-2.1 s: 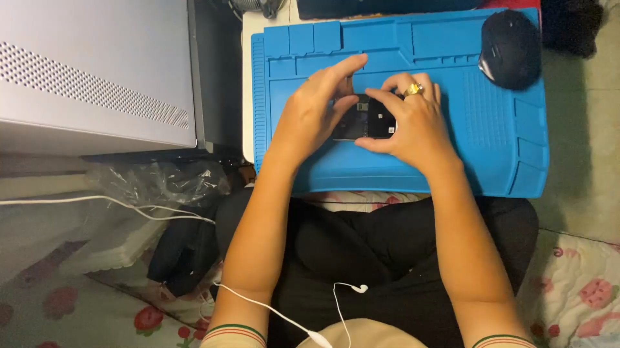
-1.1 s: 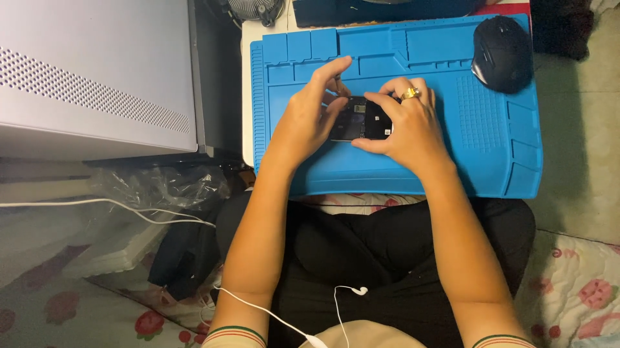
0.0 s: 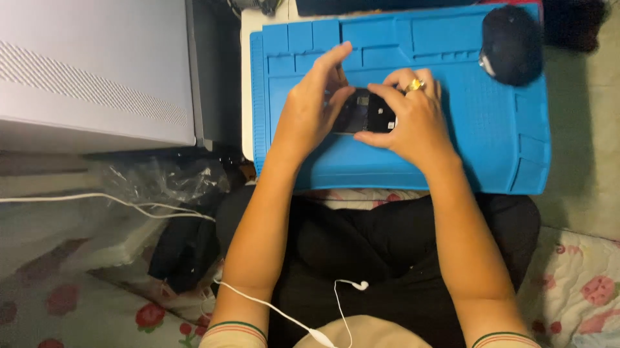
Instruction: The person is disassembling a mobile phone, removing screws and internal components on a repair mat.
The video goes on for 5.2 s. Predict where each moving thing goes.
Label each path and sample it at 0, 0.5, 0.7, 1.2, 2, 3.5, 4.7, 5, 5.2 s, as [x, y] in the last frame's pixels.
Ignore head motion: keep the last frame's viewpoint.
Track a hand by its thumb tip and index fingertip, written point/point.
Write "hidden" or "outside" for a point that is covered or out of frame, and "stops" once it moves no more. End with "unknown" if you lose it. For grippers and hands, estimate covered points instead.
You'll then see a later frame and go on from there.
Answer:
gold precision screwdriver: [341, 72] [321, 68] [336, 70] [353, 75] [348, 71] [285, 56] [343, 69] [355, 77] [352, 73]
left hand: [346, 89]/[346, 48] [332, 74]/[314, 53] [340, 85]/[338, 47] [344, 88]/[363, 54] [344, 86]/[357, 44] [294, 54]/[287, 53] [347, 87]/[338, 40] [347, 88]/[361, 54] [348, 89]/[360, 48]

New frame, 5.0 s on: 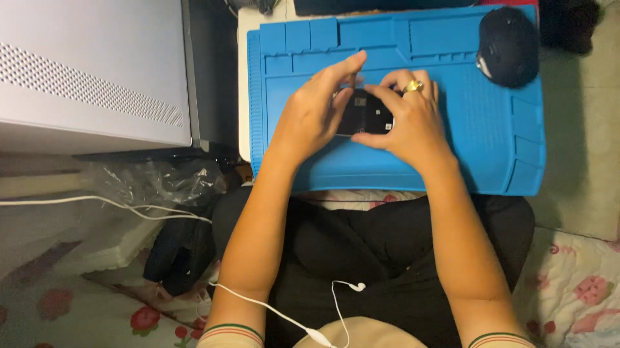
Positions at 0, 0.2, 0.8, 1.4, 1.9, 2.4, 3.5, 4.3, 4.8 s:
gold precision screwdriver: [353, 80] [350, 76] [305, 60] [288, 55] [272, 56] [344, 77] [365, 90] [355, 77] [300, 56]
left hand: [345, 90]/[359, 57] [346, 91]/[358, 51] [316, 66]/[311, 53] [299, 56]/[295, 57] [279, 52]/[277, 54] [352, 89]/[337, 56] [372, 102]/[378, 70] [357, 93]/[356, 46] [311, 64]/[306, 64]

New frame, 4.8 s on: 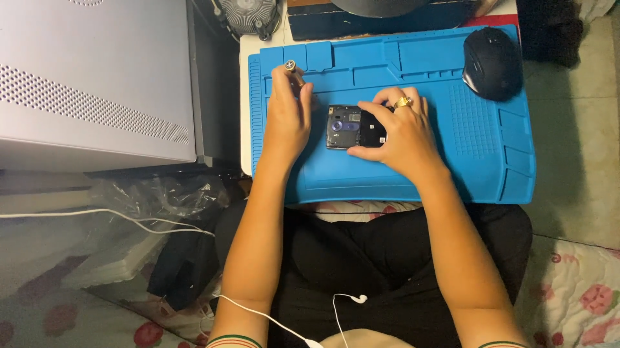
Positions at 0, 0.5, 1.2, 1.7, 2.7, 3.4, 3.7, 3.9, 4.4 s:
gold precision screwdriver: [296, 77] [286, 78] [284, 80] [284, 80] [336, 106] [355, 119] [352, 119] [355, 120] [358, 129]
left hand: [306, 85]/[302, 84] [295, 80]/[290, 78] [295, 82]/[290, 78] [294, 83]/[292, 76] [345, 114]/[332, 86] [354, 128]/[367, 106] [361, 129]/[355, 119] [368, 133]/[362, 119] [365, 138]/[368, 114]
right hand: [350, 153]/[360, 106] [350, 152]/[360, 106] [350, 152]/[360, 105] [350, 149]/[362, 108] [357, 143]/[358, 106] [363, 146]/[368, 113] [363, 152]/[364, 111] [364, 152]/[365, 113] [359, 152]/[368, 117]

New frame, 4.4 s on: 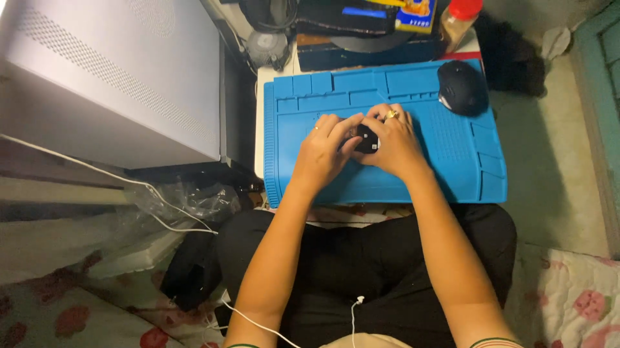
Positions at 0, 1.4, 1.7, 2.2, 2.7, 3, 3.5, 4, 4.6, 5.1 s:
gold precision screwdriver: [353, 130] [281, 97] [281, 97] [310, 105] [315, 109] [328, 116] [329, 114] [324, 119] stops
left hand: [359, 138]/[360, 118] [290, 96]/[285, 97] [289, 97]/[284, 95] [319, 112]/[307, 105] [323, 115]/[312, 98] [330, 124]/[336, 101] [334, 124]/[334, 100] [330, 122]/[327, 112] stops
right hand: [356, 158]/[362, 129] [347, 158]/[354, 119] stops

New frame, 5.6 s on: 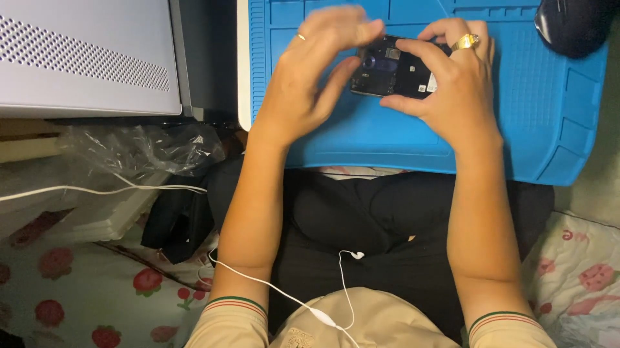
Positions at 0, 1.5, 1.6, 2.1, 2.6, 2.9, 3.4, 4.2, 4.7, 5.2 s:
black smartphone with back cover removed: [410, 71] [411, 70] [410, 70] [416, 72] [473, 69] [452, 61] [446, 15] [433, 42] stops
left hand: [351, 54]/[376, 30] [290, 2]/[283, 4] [291, 1]/[282, 2] outside outside outside [285, 2]/outside [295, 5]/outside [301, 5]/outside [301, 5]/outside
right hand: [378, 99]/[401, 45] [420, 106]/[445, 37] [423, 105]/[443, 38] [425, 111]/[444, 33] [504, 58]/[550, 28] [481, 54]/[520, 28] [448, 40]/[444, 31] [455, 29]/[434, 38] [456, 30]/[434, 28] [455, 29]/[434, 32]

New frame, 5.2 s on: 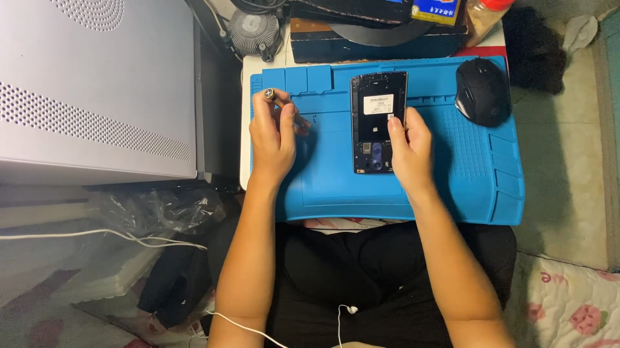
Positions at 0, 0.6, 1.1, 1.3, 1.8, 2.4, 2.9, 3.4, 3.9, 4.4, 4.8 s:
black smartphone with back cover removed: [379, 123] [379, 123] [379, 123] [379, 123] [379, 123] [378, 123] [394, 130] [385, 151] [380, 156] [380, 153] [374, 153]
gold precision screwdriver: [281, 106] [285, 105] [284, 105] [284, 105] [284, 105] [286, 104] [265, 101] [278, 100] [273, 102] [277, 106] [280, 107]
left hand: [288, 103]/[288, 98] [292, 104]/[293, 100] [290, 104]/[294, 99] [289, 104]/[294, 100] [288, 104]/[294, 99] [292, 104]/[295, 100] [271, 102]/[267, 88] [280, 99]/[260, 76] [267, 99]/[253, 86] [274, 101]/[266, 96] [273, 101]/[266, 95]
right hand: [392, 114]/[379, 116] [393, 115]/[380, 118] [392, 114]/[380, 118] [391, 114]/[380, 119] [392, 115]/[380, 115] [392, 115]/[379, 117] [402, 134]/[399, 119] [378, 147]/[382, 117] [368, 174]/[367, 124] [375, 174]/[361, 137] [346, 151]/[348, 129]

